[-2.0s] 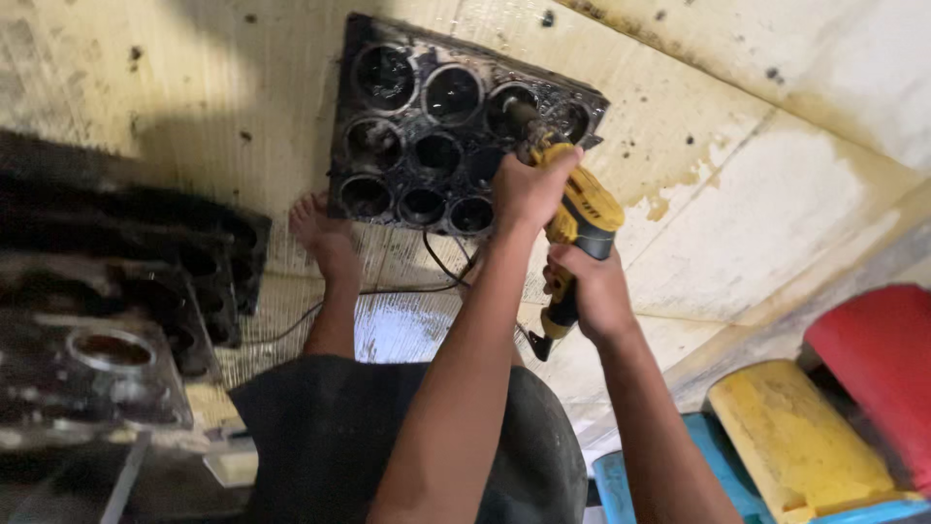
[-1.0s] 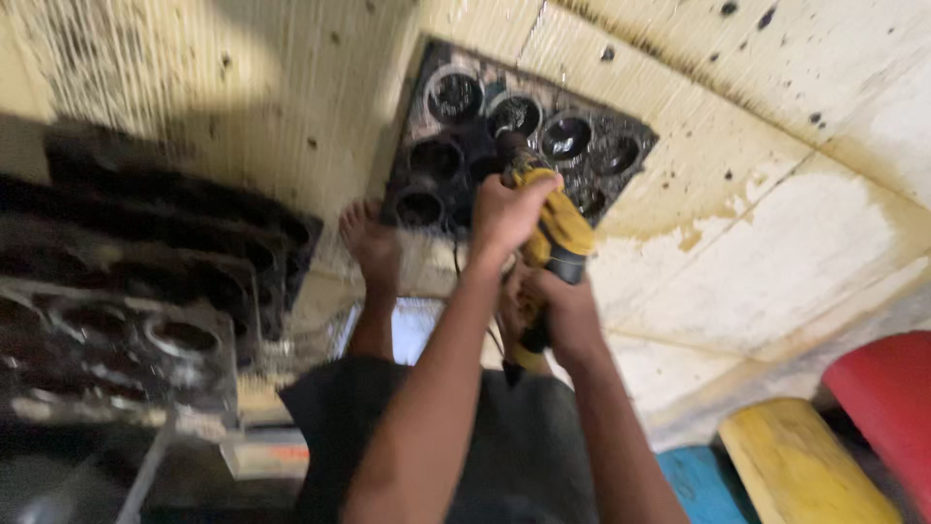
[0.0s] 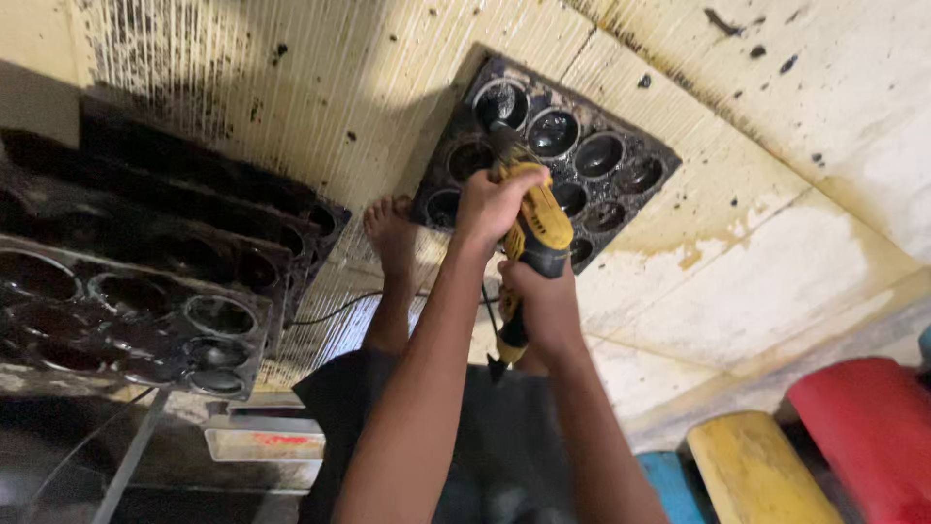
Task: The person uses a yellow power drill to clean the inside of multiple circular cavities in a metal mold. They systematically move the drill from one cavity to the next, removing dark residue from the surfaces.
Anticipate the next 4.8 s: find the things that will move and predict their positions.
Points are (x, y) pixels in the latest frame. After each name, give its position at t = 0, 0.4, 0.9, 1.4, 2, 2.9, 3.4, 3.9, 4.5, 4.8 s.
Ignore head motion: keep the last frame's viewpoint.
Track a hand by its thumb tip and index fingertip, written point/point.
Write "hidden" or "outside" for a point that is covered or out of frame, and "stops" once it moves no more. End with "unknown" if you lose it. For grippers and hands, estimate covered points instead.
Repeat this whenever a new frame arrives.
yellow power drill: (535, 218) (540, 219) (627, 187) (593, 230) (671, 421) (577, 352) (586, 340) stops
dirty twelve-cavity metal mold: (124, 320) (124, 320) (128, 279) (123, 318) (444, 254) (600, 222) stops
left hand: (540, 174)/(536, 183) (540, 167)/(527, 180) (136, 330)/(119, 324) (110, 422)/(121, 410) (404, 322)/(403, 321) (598, 315)/(580, 319) (604, 300)/(576, 311) (605, 304)/(584, 311) (608, 309)/(583, 312) (611, 311)/(586, 312)
right hand: (507, 270)/(519, 248) (508, 261)/(523, 238) (626, 224)/(620, 207) (595, 261)/(575, 244) (672, 461)/(651, 428) (562, 396)/(576, 363) (568, 381)/(573, 362) (567, 379)/(569, 361) (572, 384)/(579, 364) (570, 382)/(583, 359)

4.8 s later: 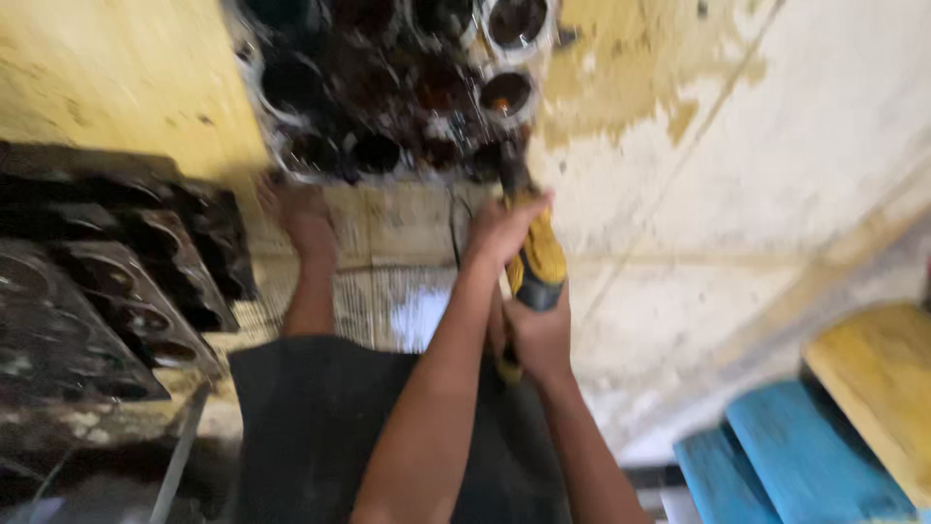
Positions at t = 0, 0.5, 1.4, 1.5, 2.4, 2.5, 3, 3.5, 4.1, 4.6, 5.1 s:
yellow power drill: (534, 250) (497, 277) (493, 246) (499, 247) (492, 246) (467, 262) (461, 249) (444, 246) (456, 240) (457, 243) (443, 242)
left hand: (551, 199)/(536, 214) (492, 218)/(497, 223) (500, 190)/(498, 203) (494, 186)/(496, 198) (498, 191)/(495, 215) (469, 201)/(477, 215) (452, 186)/(446, 196) (445, 188)/(454, 203) (451, 172)/(444, 193) (445, 179)/(449, 196) (434, 179)/(440, 199)
right hand: (513, 303)/(532, 271) (478, 335)/(533, 263) (470, 299)/(489, 274) (471, 297)/(488, 257) (457, 296)/(481, 263) (440, 317)/(474, 251) (431, 301)/(457, 257) (417, 305)/(444, 251) (431, 294)/(453, 261) (426, 294)/(451, 252) (418, 296)/(444, 241)

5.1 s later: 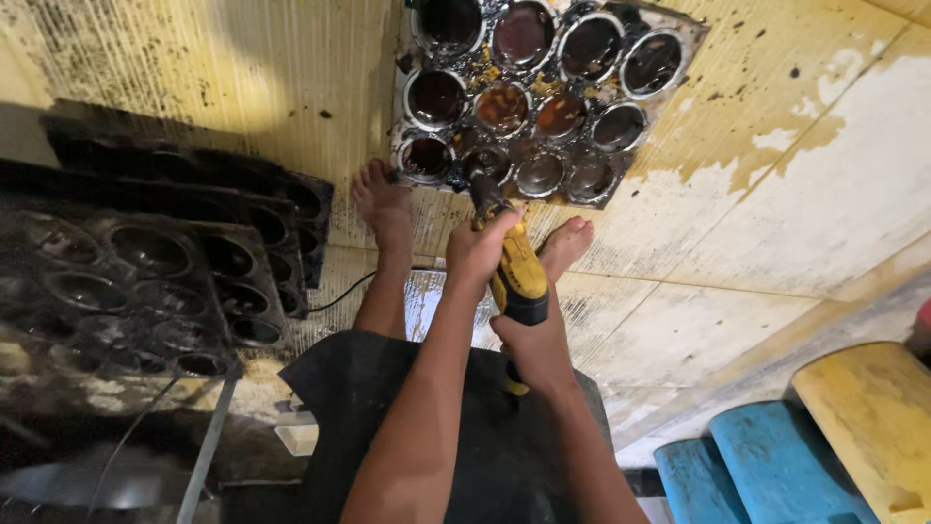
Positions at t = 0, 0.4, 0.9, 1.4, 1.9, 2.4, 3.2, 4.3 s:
yellow power drill: (518, 269) (525, 271) (521, 276) (519, 268) (470, 267) (466, 265) (458, 258) (465, 206)
left hand: (518, 211)/(510, 225) (526, 217)/(514, 229) (523, 214)/(514, 227) (522, 210)/(510, 225) (460, 212)/(443, 197) (471, 203)/(433, 194) (451, 196)/(456, 204) (448, 151)/(454, 165)
right hand: (495, 319)/(519, 269) (500, 320)/(519, 292) (495, 324)/(513, 298) (490, 309)/(509, 285) (444, 342)/(498, 265) (434, 321)/(483, 255) (431, 314)/(467, 242) (446, 279)/(500, 203)

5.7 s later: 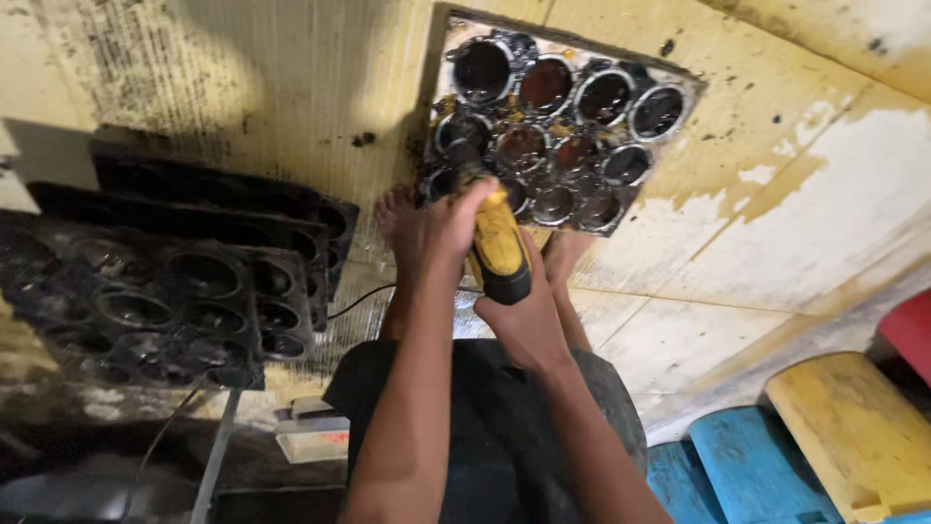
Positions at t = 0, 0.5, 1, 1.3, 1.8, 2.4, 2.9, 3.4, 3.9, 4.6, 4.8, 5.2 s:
yellow power drill: (498, 243) (491, 246) (500, 256) (540, 268) (545, 253) (544, 254) (547, 277) (587, 276) (580, 272) (594, 259) stops
left hand: (491, 184)/(494, 197) (488, 190)/(494, 209) (500, 192)/(498, 212) (539, 210)/(534, 218) (549, 197)/(542, 215) (539, 195)/(537, 212) (554, 211)/(536, 231) (598, 224)/(581, 236) (591, 214)/(573, 232) (591, 208)/(578, 225) (587, 213)/(573, 226) (594, 207)/(573, 223)
right hand: (480, 304)/(518, 230) (467, 308)/(511, 239) (474, 312)/(518, 242) (523, 336)/(553, 254) (518, 306)/(554, 242) (526, 310)/(551, 240) (522, 325)/(543, 291) (569, 324)/(595, 279) (568, 319)/(589, 265) (577, 306)/(605, 252) (583, 317)/(603, 253) (580, 316)/(609, 253)

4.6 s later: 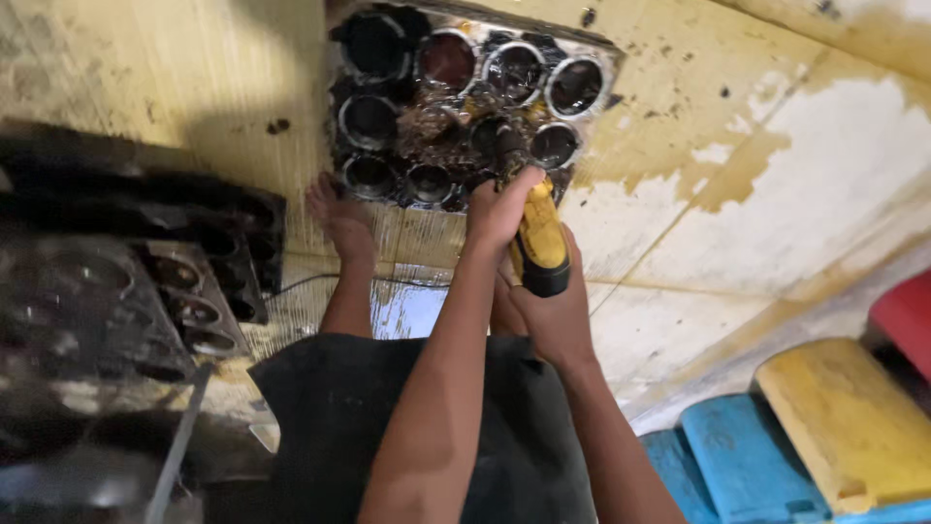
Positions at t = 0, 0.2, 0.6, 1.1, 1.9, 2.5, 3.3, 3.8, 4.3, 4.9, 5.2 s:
yellow power drill: (537, 233) (536, 240) (541, 239) (538, 244) (573, 252) (586, 243) (615, 252) (623, 206) (625, 200) (629, 206) (629, 198)
left hand: (536, 178)/(530, 199) (531, 184)/(525, 199) (540, 178)/(527, 196) (545, 182)/(532, 203) (578, 201)/(568, 211) (588, 193)/(570, 209) (607, 179)/(593, 194) (630, 133)/(612, 157) (620, 131)/(603, 155) stops
right hand: (509, 282)/(543, 225) (519, 294)/(545, 226) (519, 294)/(553, 226) (508, 288)/(551, 229) (547, 303)/(591, 244) (564, 300)/(602, 242) (589, 307)/(627, 233) (593, 253)/(628, 199) (596, 254)/(619, 210) (607, 259)/(630, 213) (607, 254)/(633, 203)

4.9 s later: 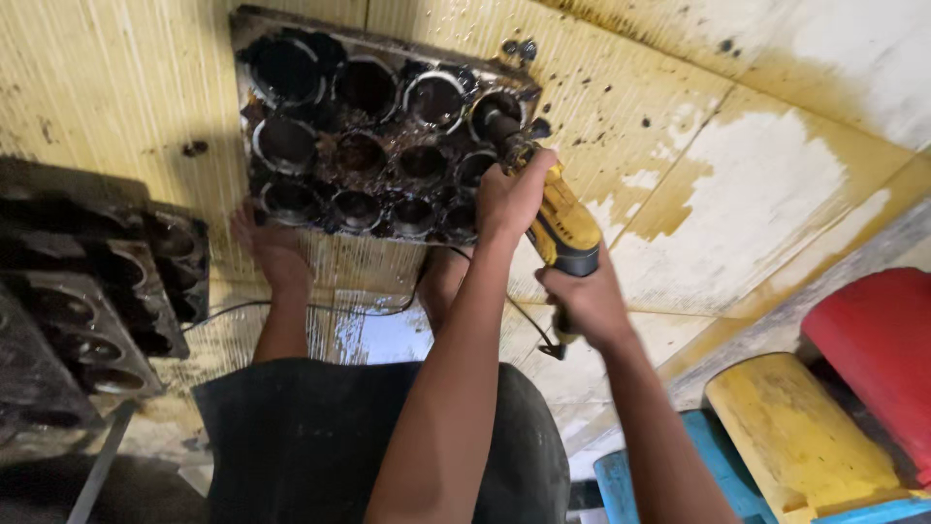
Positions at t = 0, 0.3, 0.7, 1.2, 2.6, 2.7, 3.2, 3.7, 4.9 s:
yellow power drill: (560, 221) (560, 213) (551, 231) (493, 208) (516, 208) (524, 191) (495, 234) (448, 195) (464, 184)
left hand: (553, 151)/(539, 173) (551, 151)/(537, 170) (554, 168)/(533, 190) (490, 145)/(489, 166) (511, 133)/(489, 175) (507, 125)/(494, 162) (480, 160)/(479, 169) (430, 133)/(445, 164) (441, 113)/(446, 147)
right hand: (541, 274)/(562, 227) (541, 269)/(563, 218) (523, 286)/(551, 234) (467, 272)/(496, 212) (488, 262)/(502, 220) (495, 263)/(501, 244) (462, 293)/(481, 260) (425, 260)/(438, 222) (434, 248)/(455, 206)

